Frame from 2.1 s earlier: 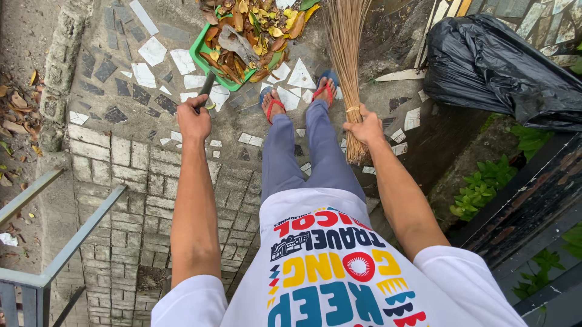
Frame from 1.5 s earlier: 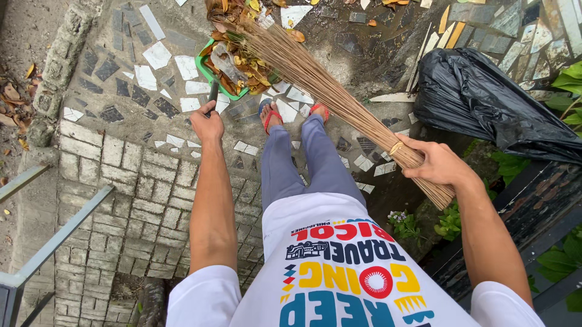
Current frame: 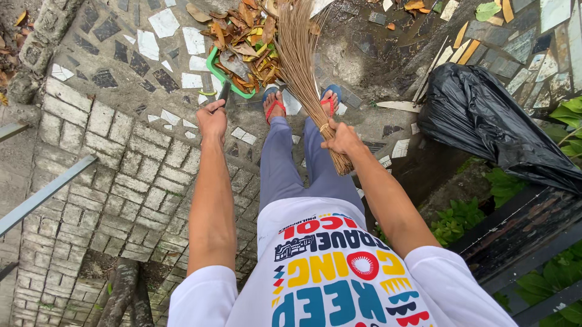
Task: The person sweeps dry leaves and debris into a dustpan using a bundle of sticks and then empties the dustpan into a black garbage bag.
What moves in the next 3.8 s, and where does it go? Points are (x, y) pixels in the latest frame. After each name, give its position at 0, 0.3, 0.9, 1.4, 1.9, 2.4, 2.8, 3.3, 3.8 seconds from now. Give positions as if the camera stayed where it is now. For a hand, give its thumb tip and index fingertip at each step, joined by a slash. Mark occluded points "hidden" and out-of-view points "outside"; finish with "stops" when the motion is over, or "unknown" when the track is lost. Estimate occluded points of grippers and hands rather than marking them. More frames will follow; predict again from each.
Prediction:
stick broom: (307, 86) (296, 118) (387, 167) (405, 230) (444, 230) (465, 224) (471, 238) (435, 207) (453, 209)
green dustpan with long black handle: (236, 65) (237, 71) (284, 84) (392, 117) (466, 112) (517, 86) (536, 81) (551, 86) outside
pile of dry leaves: (246, 41) (242, 52) (278, 51) (380, 72) (450, 69) (479, 40) (493, 33) (500, 36) (531, 51)
left hand: (222, 111)/(222, 102) (219, 114)/(223, 104) (229, 166)/(226, 157) (314, 163)/(312, 152) (378, 132)/(380, 127) (433, 106)/(434, 98) (464, 98)/(463, 89) (476, 96)/(479, 88) (505, 56)/(519, 50)
right hand: (324, 146)/(336, 119) (329, 186)/(333, 150) (393, 250)/(408, 218) (403, 242)/(394, 236) (455, 256)/(457, 236) (487, 237)/(474, 235) (484, 248)/(472, 252) (456, 214)/(440, 216) (483, 222)/(458, 230)

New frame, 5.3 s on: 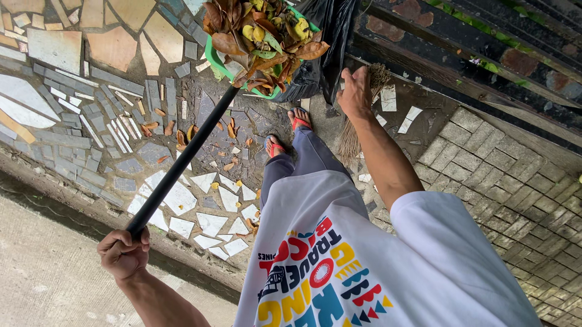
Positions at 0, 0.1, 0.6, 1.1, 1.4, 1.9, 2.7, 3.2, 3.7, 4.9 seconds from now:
stick broom: (356, 123) (356, 124) (375, 137) (366, 128) (367, 121) (376, 116) stops
green dustpan with long black handle: (259, 56) (259, 58) (271, 76) (290, 65) (286, 61) (278, 66) (293, 80) (286, 88) (271, 144) (308, 127)
pile of dry leaves: (259, 41) (261, 42) (274, 62) (290, 53) (287, 48) (279, 54) (303, 67) (296, 78) (280, 141) (309, 109)
left hand: (129, 245)/(132, 244) (129, 245)/(132, 244) (131, 230)/(132, 233) (137, 222)/(141, 224) (138, 220)/(141, 221) (122, 231)/(126, 233) (59, 214)/(67, 216) (98, 223)/(103, 225) (154, 239)/(156, 239) (307, 169)/(302, 175)
right hand: (340, 97)/(348, 71) (349, 97)/(359, 72) (402, 124)/(398, 118) (401, 111)/(404, 101) (402, 97)/(412, 87) (339, 79)/(345, 70) (346, 88)/(345, 77) (287, 135)/(290, 139) (215, 163)/(213, 168) (296, 226)/(297, 224)

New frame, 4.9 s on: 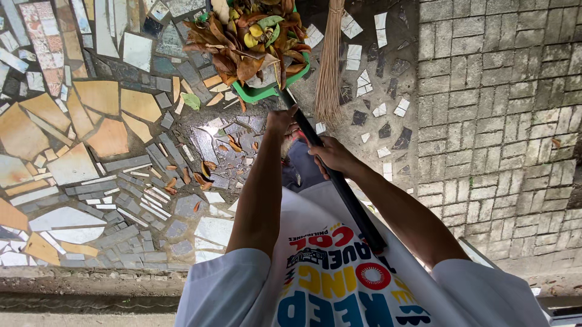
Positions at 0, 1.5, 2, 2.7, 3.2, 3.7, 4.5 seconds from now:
green dustpan with long black handle: (262, 56) (293, 43) (311, 28) (321, 50) (313, 36) (311, 20) (266, 1)
pile of dry leaves: (250, 38) (288, 32) (305, 15) (316, 41) (310, 30) (308, 14) outside
left hand: (296, 107)/(297, 117) (323, 86)/(321, 93) (323, 96)/(318, 99) (331, 131)/(323, 123) (236, 25)/(237, 20) (214, 5)/(215, 1) (223, 44)/(207, 32)
right hand: (310, 152)/(311, 151) (315, 98)/(323, 96) (323, 82)/(325, 84) (334, 104)/(335, 106) (318, 104)/(318, 106) (307, 88)/(306, 91) (287, 68)/(289, 69)

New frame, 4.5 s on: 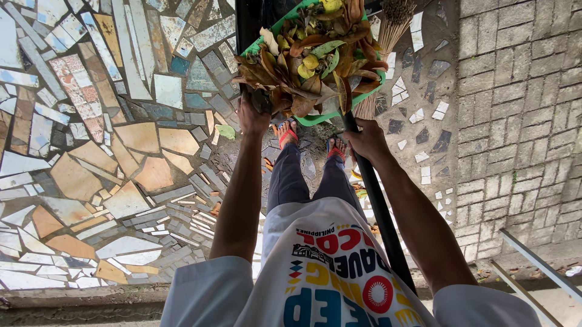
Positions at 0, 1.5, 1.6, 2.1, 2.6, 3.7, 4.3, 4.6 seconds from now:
green dustpan with long black handle: (318, 68) (317, 67) (321, 67) (307, 76) (300, 69) (283, 88) (270, 84) (275, 83)
black garbage bag: (255, 32) (244, 41) (248, 35) (243, 34) (232, 53) (227, 64) (224, 61) (220, 69)
pile of dry leaves: (311, 62) (305, 56) (309, 57) (296, 63) (291, 58) (268, 84) (255, 95) (254, 93)
left hand: (268, 101)/(251, 91) (255, 120)/(240, 88) (272, 119)/(244, 89) (267, 111)/(236, 87) (268, 110)/(237, 85) (252, 106)/(221, 81) (257, 102)/(238, 86) (239, 105)/(225, 102)
right hand: (345, 135)/(345, 133) (348, 123)/(354, 123) (348, 125)/(354, 124) (325, 123)/(317, 118) (315, 131)/(324, 123) (253, 168)/(229, 135) (223, 159)/(208, 142) (210, 154)/(187, 138)

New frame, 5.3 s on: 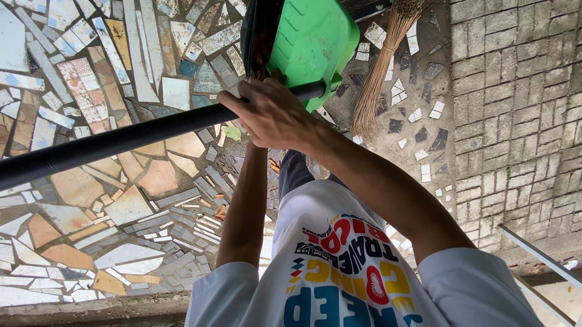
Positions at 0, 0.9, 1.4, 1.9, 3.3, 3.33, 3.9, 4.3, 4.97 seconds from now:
green dustpan with long black handle: (314, 47) (412, 91) (327, 102) (296, 130) (283, 148) (283, 149) (282, 158) (288, 142) (310, 153)
black garbage bag: (258, 38) (270, 60) (269, 40) stops
small handful of yellow and brown leaves: hidden outside outside outside (286, 55) (278, 54) hidden hidden hidden
left hand: (258, 87)/(250, 87) (235, 87)/(218, 60) (347, 106)/(341, 91) (310, 120)/(304, 112) (290, 141)/(283, 137) (289, 143)/(283, 138) (289, 151)/(284, 147) (297, 141)/(295, 140) (316, 166)/(313, 164)
right hand: (244, 117)/(224, 93) (424, 84)/(438, 76) (340, 104)/(339, 90) (311, 1)/outside (284, 58)/(279, 47) (276, 56)/(270, 44) (326, 47)/(323, 47) (419, 28)/(413, 30) (346, 82)/(355, 62)

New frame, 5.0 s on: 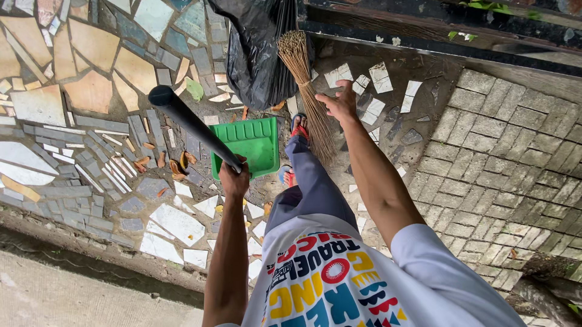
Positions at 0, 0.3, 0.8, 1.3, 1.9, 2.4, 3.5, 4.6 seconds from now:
stick broom: (309, 95) (309, 95) (254, 83) (260, 90) (282, 193) (177, 306) (235, 152) (322, 202)
green dustpan with long black handle: (246, 148) (244, 162) (237, 170) (240, 183) (233, 203) (226, 245) (223, 227) (256, 264)
left hand: (244, 165)/(242, 161) (249, 180)/(246, 177) (246, 187)/(243, 188) (249, 203)/(243, 204) (235, 223)/(232, 224) (227, 252)/(225, 252) (234, 253)/(229, 254) (269, 280)/(266, 282)
right hand: (318, 97)/(338, 84) (278, 82)/(294, 60) (259, 88)/(263, 71) (264, 94)/(266, 77) (289, 188)/(281, 171) (208, 245)/(204, 231) (294, 176)/(281, 147) (354, 219)/(348, 198)

